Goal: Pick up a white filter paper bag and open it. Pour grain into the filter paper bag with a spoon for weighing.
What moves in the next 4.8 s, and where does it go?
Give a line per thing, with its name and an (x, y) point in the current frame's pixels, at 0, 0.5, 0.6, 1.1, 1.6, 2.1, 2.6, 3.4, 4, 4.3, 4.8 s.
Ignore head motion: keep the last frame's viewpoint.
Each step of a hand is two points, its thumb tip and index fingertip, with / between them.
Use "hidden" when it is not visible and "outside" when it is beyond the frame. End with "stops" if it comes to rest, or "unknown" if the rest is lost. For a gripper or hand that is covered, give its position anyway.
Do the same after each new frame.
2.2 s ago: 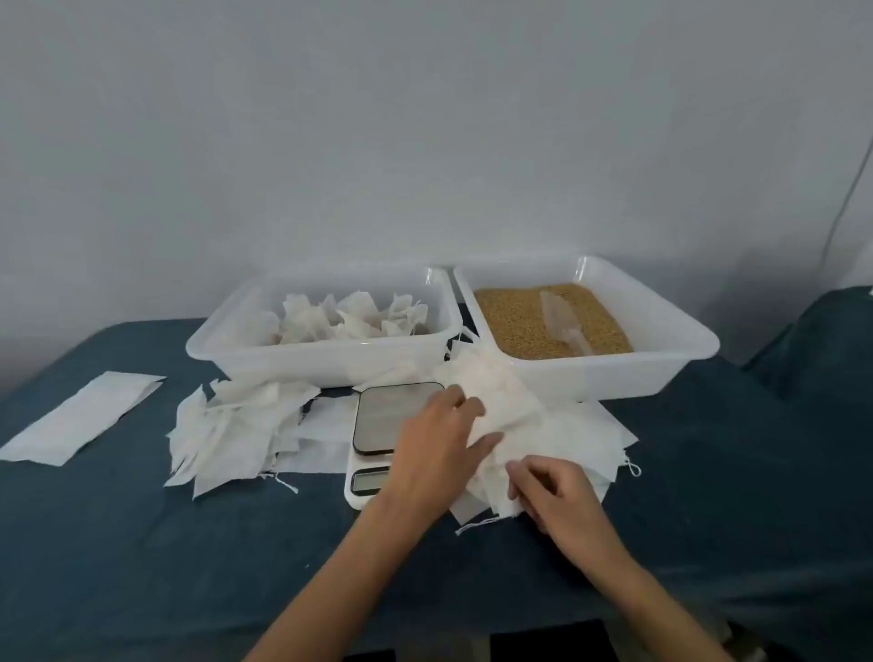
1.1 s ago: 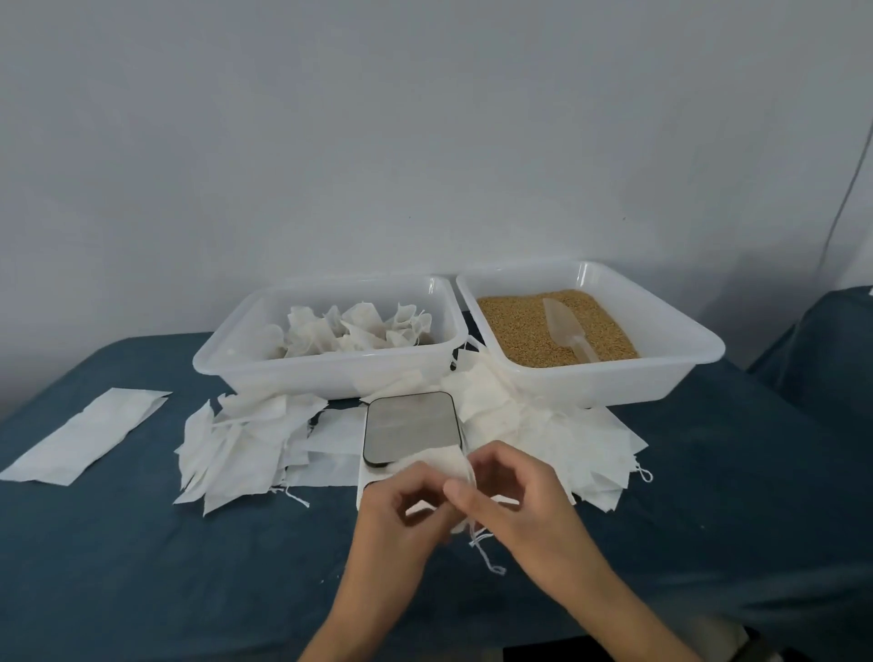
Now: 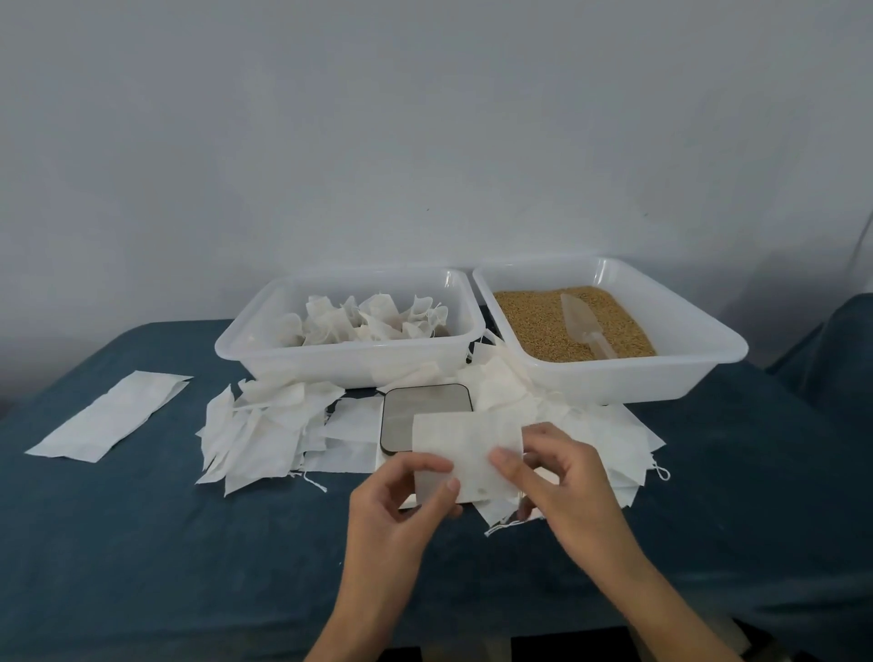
white filter paper bag: (467, 455) (456, 463) (461, 461) (470, 464) (462, 471) (480, 408) (450, 364) (420, 368) (420, 367) (424, 365) (437, 370)
clear plastic scoop: (584, 324) (584, 324) (584, 324) (584, 324) (584, 324) (584, 324) (582, 323) (595, 320) (589, 311) (589, 310) (518, 324)
left hand: (461, 482)/(453, 476) (442, 482)/(444, 457) (438, 480)/(441, 455) (438, 471)/(438, 454) (419, 455)/(425, 445) (501, 425)/(493, 381) (487, 371)/(469, 362) (458, 378)/(445, 363) (458, 378)/(446, 364) (463, 371)/(451, 359) (471, 378)/(459, 365)
right hand: (494, 451)/(489, 452) (494, 452)/(499, 468) (498, 449)/(500, 465) (492, 467)/(510, 497) (498, 467)/(528, 513) (475, 363)/(475, 393) (584, 346)/(614, 341) (615, 310)/(616, 307) (612, 323)/(622, 321) (611, 322)/(616, 319) (547, 329)/(535, 321)

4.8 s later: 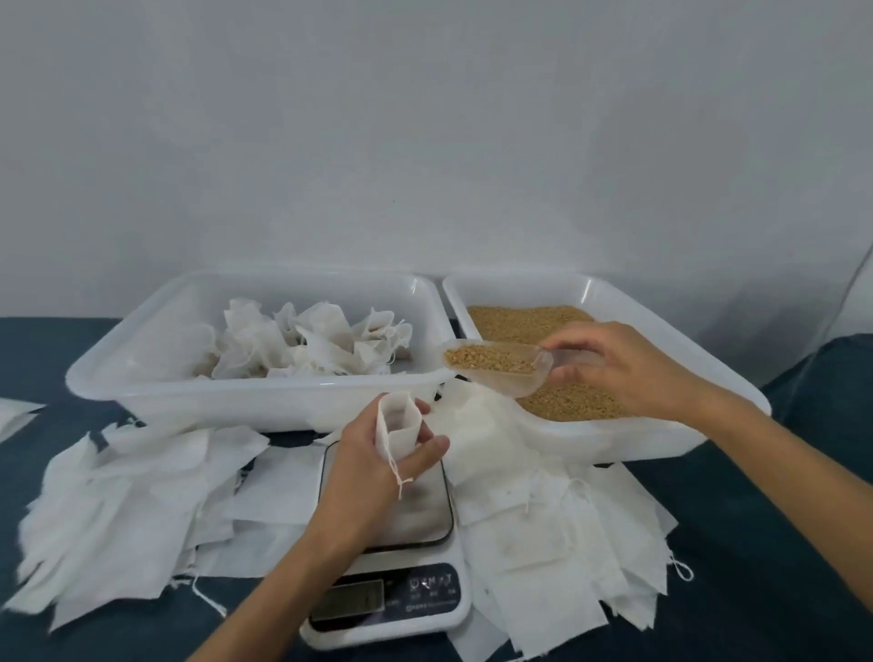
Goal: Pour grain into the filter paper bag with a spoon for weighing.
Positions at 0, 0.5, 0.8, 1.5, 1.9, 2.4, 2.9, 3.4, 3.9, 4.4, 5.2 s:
clear plastic scoop: (507, 366) (466, 385) (461, 384) (463, 377) (462, 378) (463, 369) (457, 373) (453, 375) stops
left hand: (444, 441)/(428, 423) (434, 435)/(419, 420) (436, 439)/(421, 415) (448, 434)/(431, 404) (446, 433)/(431, 402) (447, 424)/(432, 401) (442, 431)/(428, 405) (437, 433)/(423, 407) stops
right hand: (544, 376)/(530, 364) (518, 378)/(495, 354) (516, 374)/(491, 349) (519, 361)/(491, 339) (518, 359)/(491, 339) (520, 352)/(494, 330) (517, 348)/(489, 335) (523, 338)/(487, 336) (516, 344)/(486, 332) (520, 341)/(488, 331) (510, 355)/(484, 337)

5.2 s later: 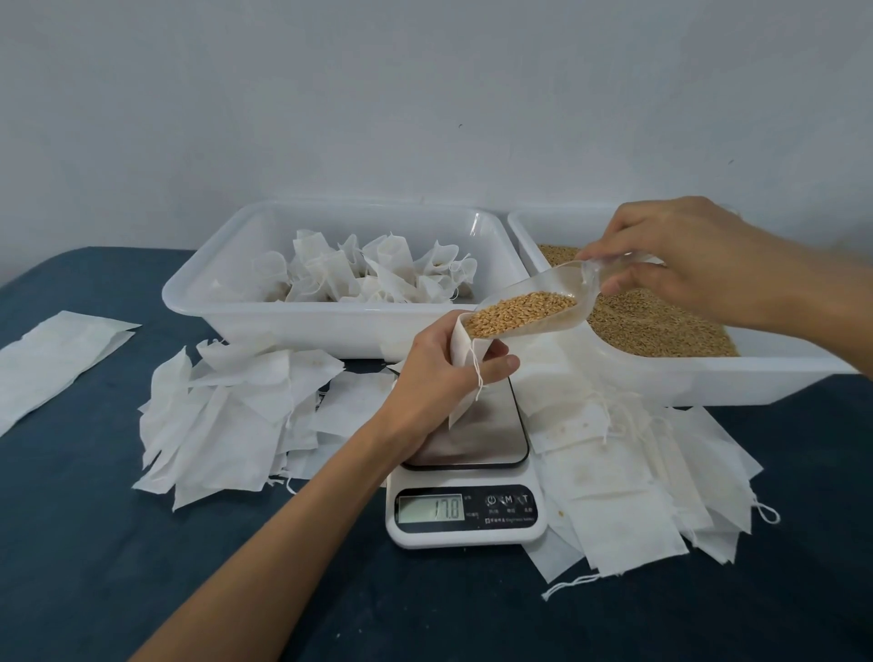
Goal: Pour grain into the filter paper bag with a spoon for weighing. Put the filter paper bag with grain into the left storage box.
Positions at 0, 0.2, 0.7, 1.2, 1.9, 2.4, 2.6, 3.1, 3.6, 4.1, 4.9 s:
white filter paper bag: (467, 366) (467, 366) (465, 365) (465, 365) (463, 365) (461, 363) (461, 362) (461, 367) (455, 369) (481, 246) (487, 287)
clear plastic scoop: (540, 304) (541, 304) (540, 301) (539, 302) (544, 312) (634, 299) (626, 327) (644, 334) stops
left hand: (510, 365)/(500, 334) (510, 365)/(498, 335) (510, 365)/(498, 332) (509, 365)/(499, 334) (503, 359)/(494, 334) (502, 358)/(491, 328) (496, 346)/(488, 322) (502, 349)/(491, 321) (486, 355)/(486, 326) (481, 227)/(502, 235) (556, 407)/(547, 370)
right hand: (604, 282)/(575, 264) (602, 284)/(574, 265) (609, 272)/(574, 260) (613, 271)/(575, 258) (601, 309)/(587, 299) (669, 319)/(682, 320) (657, 341)/(674, 339) (528, 343)/(516, 339) (541, 348)/(533, 338) (554, 339)/(550, 328) (624, 323)/(619, 329)

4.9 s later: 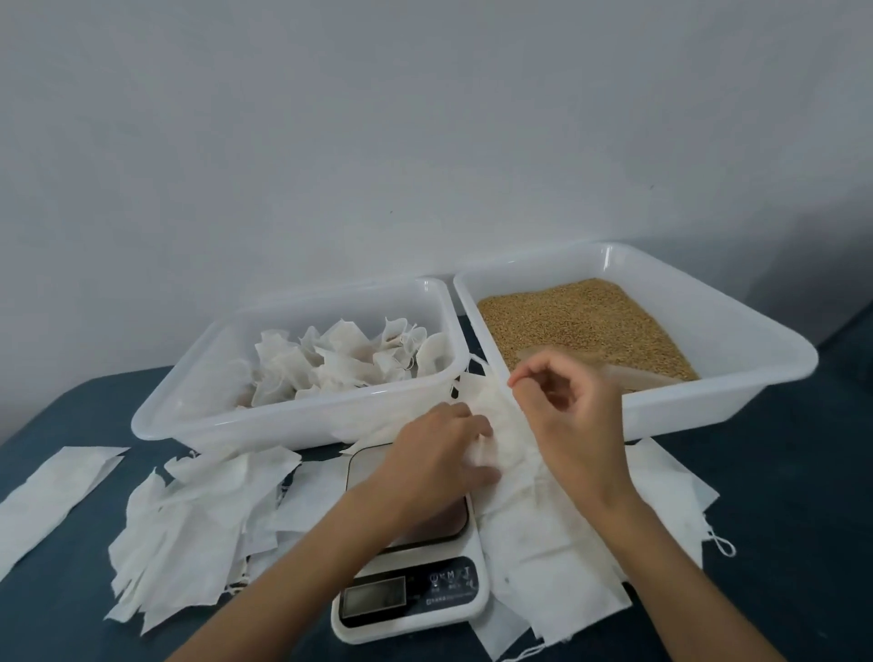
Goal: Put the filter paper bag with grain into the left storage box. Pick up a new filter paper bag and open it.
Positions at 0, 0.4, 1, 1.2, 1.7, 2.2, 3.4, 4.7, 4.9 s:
clear plastic scoop: (617, 375) (617, 375) (617, 375) (617, 375) (617, 375) (617, 375) (617, 375) (580, 368) (581, 365)
white filter paper bag: (488, 416) (480, 412) (413, 412) (394, 391) (415, 412) (411, 421) (417, 425) (388, 435) (383, 427)
left hand: (500, 466)/(491, 428) (477, 432)/(478, 439) (425, 411)/(441, 426) (439, 429)/(428, 438) (418, 412)/(430, 431) (436, 419)/(445, 419) (413, 435)/(398, 391) (458, 433)/(439, 407) (448, 430)/(431, 405)
right hand: (518, 384)/(512, 392) (523, 367)/(522, 355) (438, 423)/(426, 418) (436, 422)/(426, 414) (461, 413)/(461, 405) (451, 409)/(449, 411) (465, 398)/(494, 443) (605, 394)/(609, 365) (621, 384)/(621, 376)

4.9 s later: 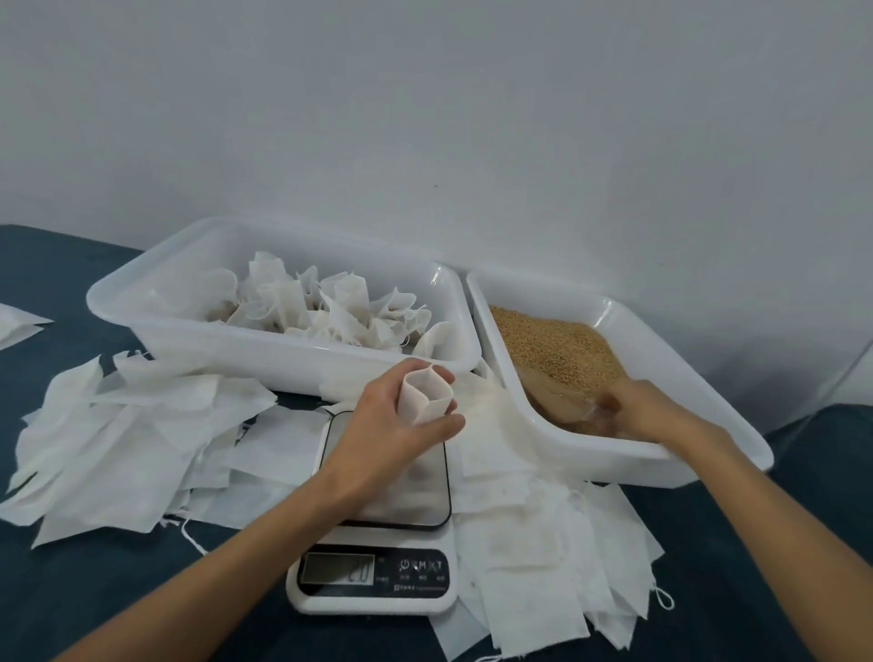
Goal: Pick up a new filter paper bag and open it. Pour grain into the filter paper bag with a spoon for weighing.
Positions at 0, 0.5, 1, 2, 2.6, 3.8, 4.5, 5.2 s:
clear plastic scoop: (565, 399) (583, 395) (575, 373) (499, 375) (495, 364) stops
white filter paper bag: (426, 397) (405, 386) (405, 390) (415, 396) (419, 403) (420, 405) stops
left hand: (459, 420)/(450, 389) (441, 403)/(430, 378) (444, 411)/(433, 380) (454, 410)/(439, 393) (461, 421)/(450, 390) stops
right hand: (596, 428)/(599, 421) (647, 389)/(634, 392) (591, 402)/(595, 393) (558, 385)/(535, 359) (562, 360)/(540, 331) (569, 353)/(544, 326) stops

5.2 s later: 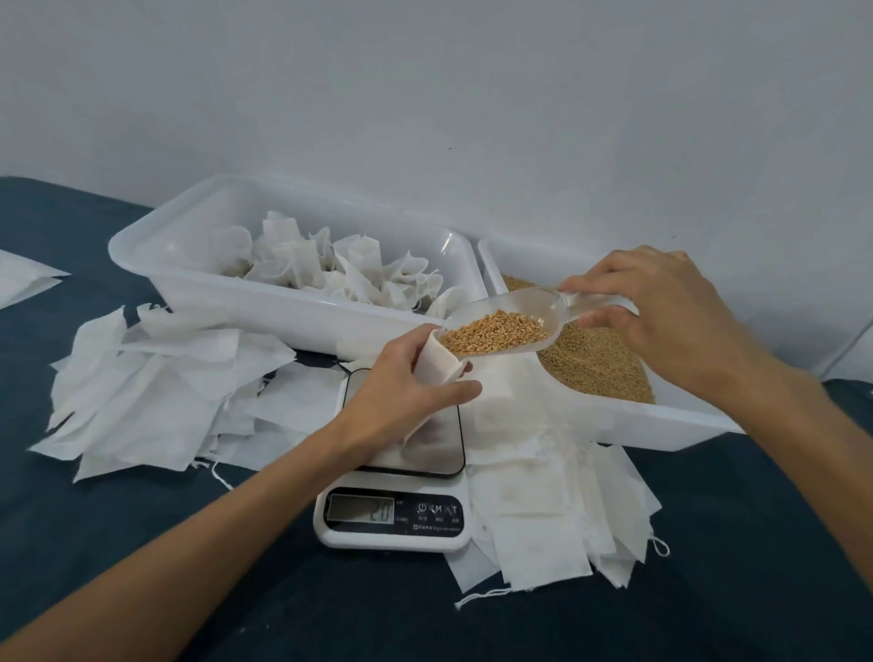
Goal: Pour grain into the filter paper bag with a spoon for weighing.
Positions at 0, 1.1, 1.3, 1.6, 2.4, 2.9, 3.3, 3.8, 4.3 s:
clear plastic scoop: (513, 325) (509, 325) (507, 325) (507, 322) (506, 321) (506, 327) (528, 322) (572, 368) (601, 362)
white filter paper bag: (435, 369) (434, 370) (434, 369) (433, 369) (432, 368) (431, 368) (431, 370) (430, 373) (417, 328)
left hand: (479, 384)/(469, 350) (476, 382)/(464, 354) (476, 380)/(460, 358) (473, 381)/(461, 353) (474, 379)/(459, 349) (472, 377)/(459, 347) (473, 373)/(462, 346) (466, 372)/(460, 349) (429, 289)/(449, 303)
right hand: (580, 316)/(559, 286) (584, 316)/(560, 289) (584, 316)/(560, 289) (581, 315)/(562, 288) (581, 313)/(563, 288) (575, 326)/(556, 301) (568, 350)/(560, 329) (600, 390)/(612, 389) (533, 348)/(524, 348)

